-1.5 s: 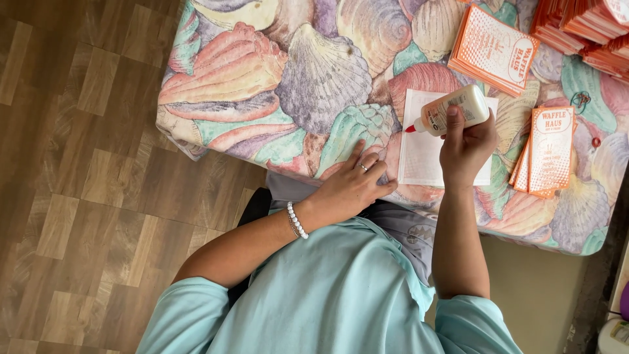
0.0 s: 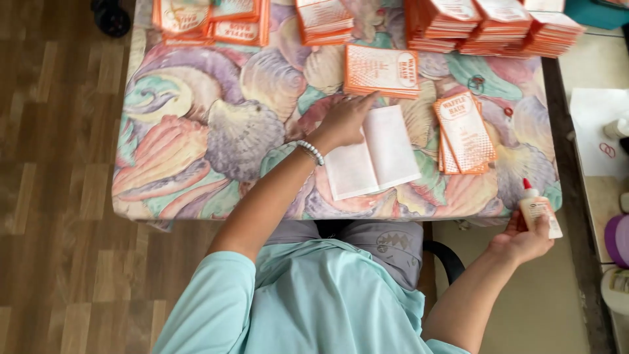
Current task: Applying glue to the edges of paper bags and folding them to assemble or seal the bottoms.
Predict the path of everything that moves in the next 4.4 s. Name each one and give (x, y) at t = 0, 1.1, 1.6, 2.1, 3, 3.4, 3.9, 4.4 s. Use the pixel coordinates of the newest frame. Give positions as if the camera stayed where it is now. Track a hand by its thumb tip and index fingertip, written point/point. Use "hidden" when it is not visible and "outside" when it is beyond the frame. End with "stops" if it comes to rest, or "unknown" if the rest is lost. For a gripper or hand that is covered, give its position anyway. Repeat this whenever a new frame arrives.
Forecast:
white glue bottle with red tip: (539, 213) (535, 187) (392, 207) (381, 210) (496, 191) (530, 189) (528, 199) (528, 199)
orange and white paper bag: (371, 153) (344, 135) (351, 138) (352, 138) (361, 140) (374, 161) (369, 158) (388, 177)
left hand: (356, 132)/(380, 91) (324, 151)/(317, 117) (327, 157)/(326, 118) (328, 156)/(327, 116) (325, 156)/(340, 132) (337, 164)/(364, 154) (347, 171)/(340, 125) (373, 210)/(369, 187)
right hand: (546, 219)/(548, 221) (529, 186)/(546, 183) (385, 210)/(395, 200) (376, 211)/(383, 203) (507, 187)/(514, 192) (540, 193)/(545, 198) (550, 211)/(574, 221) (408, 170)/(438, 141)

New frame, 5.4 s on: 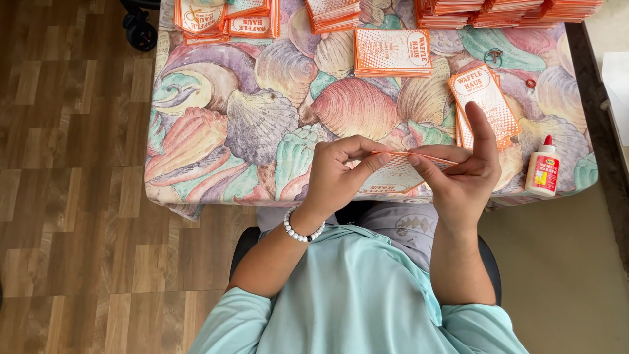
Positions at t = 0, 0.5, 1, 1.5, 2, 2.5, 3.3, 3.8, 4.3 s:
orange and white paper bag: (395, 172) (390, 174) (388, 179) (374, 145) (397, 161) (408, 181) (403, 183) (411, 177) (403, 174)
left hand: (388, 155)/(389, 150) (371, 153)/(376, 148) (364, 154)/(369, 149) (322, 129)/(327, 123) (353, 146)/(349, 123) (357, 162)/(355, 158) (349, 164)/(346, 160) (351, 159)/(350, 154) (341, 155)/(340, 149)
right hand: (409, 158)/(475, 104) (410, 156)/(469, 104) (425, 156)/(486, 107) (404, 180)/(410, 144) (430, 161)/(459, 125) (452, 163)/(465, 164) (449, 165)/(459, 164) (467, 157)/(515, 119) (473, 156)/(531, 118)

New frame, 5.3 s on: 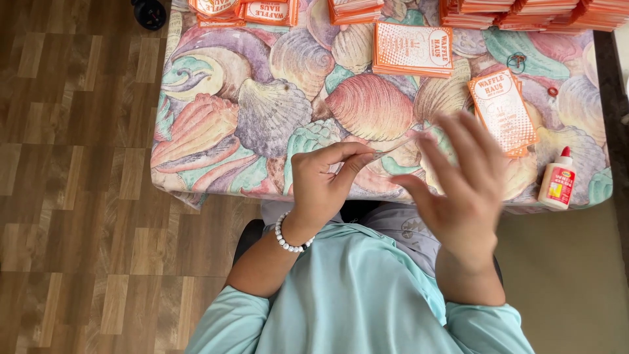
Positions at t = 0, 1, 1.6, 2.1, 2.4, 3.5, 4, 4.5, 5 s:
orange and white paper bag: (393, 146) (398, 169) (395, 164) (378, 156) (374, 152) (333, 123) (425, 113) (504, 107) (504, 113)
left hand: (369, 154)/(369, 151) (345, 145)/(343, 143) (347, 148)/(346, 147) (321, 134)/(320, 135) (319, 135)/(316, 133) (284, 120)/(280, 115) (344, 128)/(346, 126) (325, 126)/(330, 138) (337, 134)/(332, 135)
right hand: (392, 178)/(421, 135) (478, 158)/(523, 126) (456, 148)/(455, 154) (504, 134)/(469, 137) (423, 136)/(426, 134) (436, 154)/(414, 171) (429, 135)/(430, 134) (487, 120)/(501, 109) (396, 75)/(388, 48)

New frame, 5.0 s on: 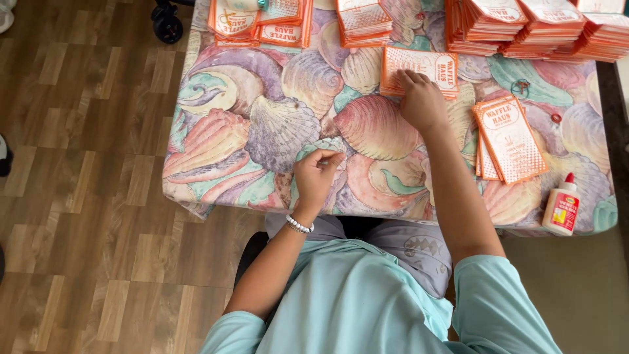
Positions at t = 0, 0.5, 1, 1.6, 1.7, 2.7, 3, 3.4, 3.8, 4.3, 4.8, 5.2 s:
small stack of orange and white paper bags: (506, 142) (506, 142) (506, 142) (494, 145) (497, 137) (487, 137) (516, 110) (501, 83) stops
orange and white paper bag: (421, 71) (423, 71) (382, 159) (387, 163) (383, 162) (383, 162) (383, 162) (382, 161) (388, 162) (438, 174) (478, 168) (481, 179)
orange and white paper bag: hidden hidden hidden (360, 170) (357, 172) (357, 172) (357, 172) (369, 171) (378, 169) (390, 168) (397, 156) (410, 167)
left hand: (347, 153)/(342, 153) (339, 147)/(340, 159) (361, 159)/(357, 140) (419, 159)/(418, 132) (441, 154)/(433, 128) (457, 142)/(460, 129) (438, 123)/(433, 94) (376, 198)/(374, 169) (367, 184)/(359, 144) (376, 183)/(366, 150) (387, 171)/(384, 155) (394, 175)/(390, 166)
right hand: (405, 98)/(399, 72) (411, 90)/(404, 89) (413, 187)/(397, 167) (486, 143)/(504, 144) (496, 134)/(504, 132) (475, 157)/(483, 137) (503, 127)/(513, 122) (519, 92)/(522, 103) (412, 165)/(442, 153) (445, 179)/(470, 153) (445, 184)/(449, 171) (426, 146)/(447, 131)

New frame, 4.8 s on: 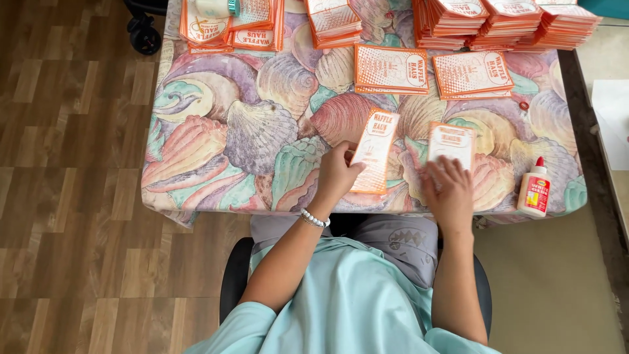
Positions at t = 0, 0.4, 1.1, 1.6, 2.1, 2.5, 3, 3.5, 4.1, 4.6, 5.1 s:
orange and white paper bag: (374, 151) (386, 161) (387, 164) (382, 171) (380, 166) (381, 165) (381, 161) (389, 158) stops
orange and white paper bag: hidden hidden hidden hidden hidden hidden hidden hidden (384, 68) (323, 137) (328, 142)
orange and white paper bag: hidden hidden hidden hidden hidden hidden hidden hidden hidden (296, 123) (275, 150)
orange and white paper bag: hidden hidden hidden hidden hidden hidden hidden hidden hidden (282, 123) (241, 141)
left hand: (366, 167)/(362, 151) (372, 171)/(368, 162) (371, 161)/(358, 176) (366, 163)/(356, 177) (364, 162)/(360, 173) (360, 160)/(360, 167) (363, 159)/(362, 166) (337, 144)/(330, 137) (319, 141)/(321, 139) (302, 149)/(299, 140) (263, 161)/(256, 151)
right hand: (423, 176)/(425, 163) (400, 139)/(418, 124) (396, 147)/(407, 125) (400, 159)/(395, 132) (410, 133)/(411, 125) (440, 118)/(437, 109) (401, 126)/(418, 106) (377, 98)/(399, 74) (373, 83)/(371, 84) (326, 151)/(359, 119) (303, 154)/(335, 120)

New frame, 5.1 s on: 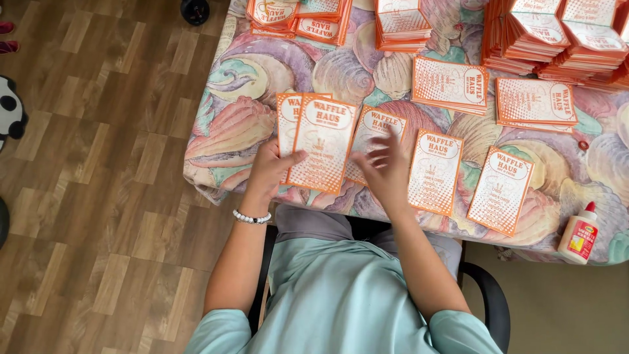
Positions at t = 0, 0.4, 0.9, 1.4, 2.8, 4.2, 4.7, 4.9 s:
orange and white paper bag: (500, 191) (500, 191) (500, 191) (500, 191) (503, 191) (490, 178) stops
orange and white paper bag: (289, 130) (267, 137) (251, 141) (256, 141) stops
orange and white paper bag: hidden (231, 131) (214, 131) (152, 142) (445, 80) stops
left hand: (309, 154)/(303, 142) (253, 146)/(247, 137) (240, 149)/(232, 135) (173, 151)/(153, 139) (431, 217)/(439, 197) (455, 217)/(462, 205) (436, 211)/(447, 195) (436, 219)/(443, 207)
right hand: (350, 154)/(389, 124) (334, 145)/(356, 110) (272, 143)/(293, 112) (271, 148)/(292, 105) (505, 211)/(521, 216) (500, 192)/(509, 185) (545, 209)/(583, 212) (563, 228)/(596, 222)

